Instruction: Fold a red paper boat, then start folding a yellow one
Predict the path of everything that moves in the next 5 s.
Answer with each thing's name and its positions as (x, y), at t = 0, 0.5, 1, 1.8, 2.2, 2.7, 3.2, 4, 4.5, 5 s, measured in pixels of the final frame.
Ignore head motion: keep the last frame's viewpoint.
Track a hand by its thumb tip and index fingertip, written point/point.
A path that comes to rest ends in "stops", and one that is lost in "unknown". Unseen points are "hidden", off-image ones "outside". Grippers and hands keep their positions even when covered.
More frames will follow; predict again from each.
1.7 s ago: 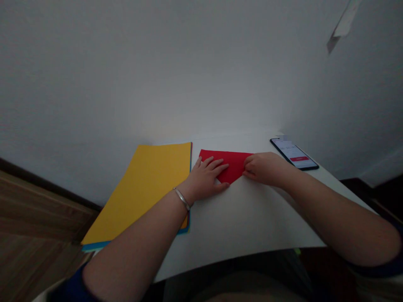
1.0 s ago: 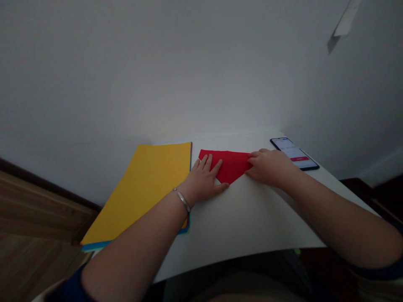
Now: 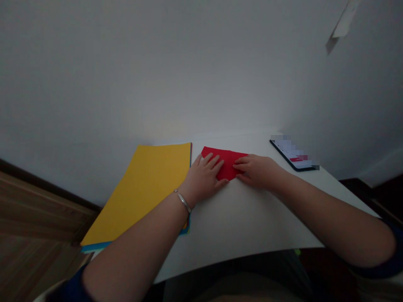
red folded paper: (228, 164) (234, 173) (229, 173) (230, 171) (230, 170) (230, 171) (230, 170) (229, 166) stops
left hand: (228, 179)/(223, 162) (215, 175)/(228, 173) (227, 179)/(222, 165) (231, 192)/(228, 168) (228, 188)/(230, 169) (230, 190)/(230, 168) (228, 186)/(230, 168) (229, 177)/(229, 171) (229, 178)/(228, 176) (226, 175)/(222, 176)
right hand: (237, 174)/(234, 171) (245, 165)/(233, 163) (244, 170)/(240, 171) (239, 180)/(238, 174) (241, 181)/(233, 174) (241, 182)/(231, 174) (240, 183)/(230, 173) (237, 179)/(231, 174) (238, 174)/(238, 175) (236, 176)/(240, 177)

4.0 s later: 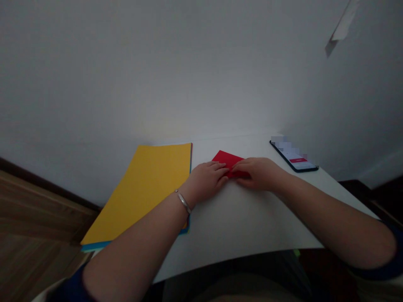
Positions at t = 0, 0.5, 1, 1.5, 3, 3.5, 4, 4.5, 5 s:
red folded paper: (230, 166) (231, 166) (230, 167) (231, 171) (231, 174) stops
left hand: (229, 178)/(230, 171) (230, 178)/(229, 176) (227, 175)/(223, 176) (222, 176)/(222, 177) (217, 175)/(213, 177) (228, 178)/(224, 177) (219, 175)/(216, 175) (209, 177)/(216, 170) (202, 176)/(216, 163)
right hand: (238, 180)/(232, 175) (239, 174)/(239, 175) (237, 176)/(241, 177) (242, 172)/(239, 175) (253, 167)/(254, 169) (237, 175)/(234, 176) (234, 172)/(235, 174) stops

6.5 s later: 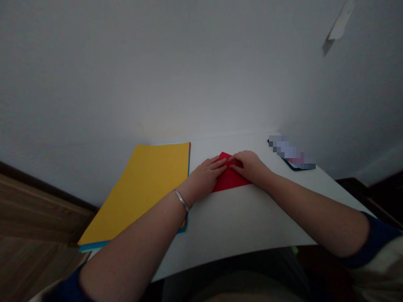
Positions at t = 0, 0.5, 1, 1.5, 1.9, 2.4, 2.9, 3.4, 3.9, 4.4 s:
red folded paper: (229, 174) (232, 173) (233, 171) (230, 169) (229, 166) stops
left hand: (215, 175)/(229, 167) (224, 183)/(231, 170) unknown
right hand: (231, 166)/(229, 163) (235, 164)/(233, 162) (237, 163)/(234, 160) (234, 168)/(234, 169) (234, 169)/(231, 171) (237, 167)/(237, 171) (243, 164)/(244, 170) (255, 159)/(252, 163) (252, 161)/(251, 166) (234, 169)/(236, 172)

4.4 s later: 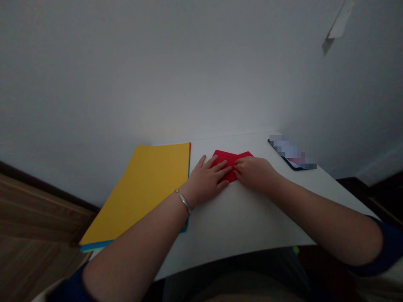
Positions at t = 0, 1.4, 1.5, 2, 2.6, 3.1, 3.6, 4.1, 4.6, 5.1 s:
left hand: (229, 182)/(232, 168) (218, 173)/(213, 168) (218, 173)/(214, 166) (211, 169)/(204, 150) (208, 166)/(212, 164) (218, 176)/(221, 174) (225, 181)/(231, 166) (222, 181)/(217, 180) (223, 182)/(225, 162) (221, 183)/(222, 164)
right hand: (236, 169)/(238, 173) (241, 161)/(248, 151) (242, 161)/(247, 146) (244, 151)/(248, 139) (248, 151)/(245, 149) (242, 160)/(239, 159) (237, 169)/(231, 163) (232, 183)/(228, 168) (237, 175)/(234, 179) (243, 174)/(243, 175)

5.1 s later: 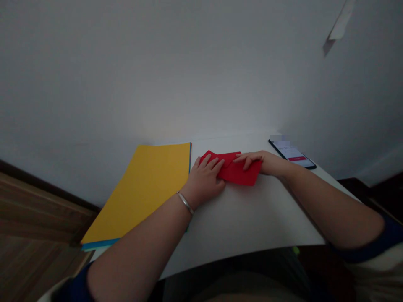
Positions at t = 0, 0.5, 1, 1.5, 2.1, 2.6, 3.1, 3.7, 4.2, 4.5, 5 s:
left hand: (224, 180)/(224, 162) (218, 173)/(222, 164) (223, 175)/(222, 167) (222, 171)/(216, 174) (220, 171)/(215, 172) (216, 169)/(212, 169) (220, 173)/(218, 169) (216, 173)/(218, 169) (224, 170)/(229, 168) (224, 175)/(231, 175) (221, 173)/(220, 175)
right hand: (245, 171)/(246, 173) (246, 165)/(244, 166) (240, 178)/(234, 168) (244, 169)/(240, 171) (243, 165)/(247, 169) (244, 165)/(247, 165) (243, 165)/(238, 159) (236, 167)/(239, 167) (236, 166)/(238, 166) (239, 167)/(237, 164) (241, 162)/(235, 157)

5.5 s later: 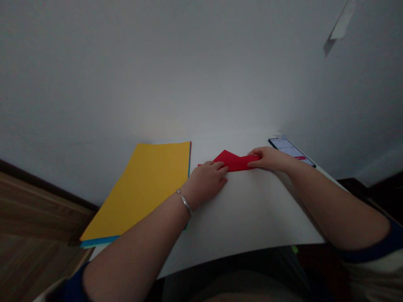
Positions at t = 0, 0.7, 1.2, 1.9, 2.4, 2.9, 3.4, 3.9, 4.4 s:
red folded paper: (231, 162) (231, 162) (231, 162) (230, 157) (230, 159) (230, 158) (234, 153) stops
left hand: (227, 178)/(229, 170) (227, 180)/(230, 169) (229, 181)/(232, 169) (234, 178)/(233, 166) (226, 171)/(219, 177) (224, 172)/(218, 177) (230, 174)/(227, 166) (222, 169)/(214, 174) (230, 174)/(228, 163)
right hand: (248, 165)/(249, 162) (257, 167)/(261, 165) (257, 163)/(252, 157) (244, 166)/(240, 169) (256, 161)/(256, 165) (260, 155)/(259, 159) (240, 166)/(232, 164) stops

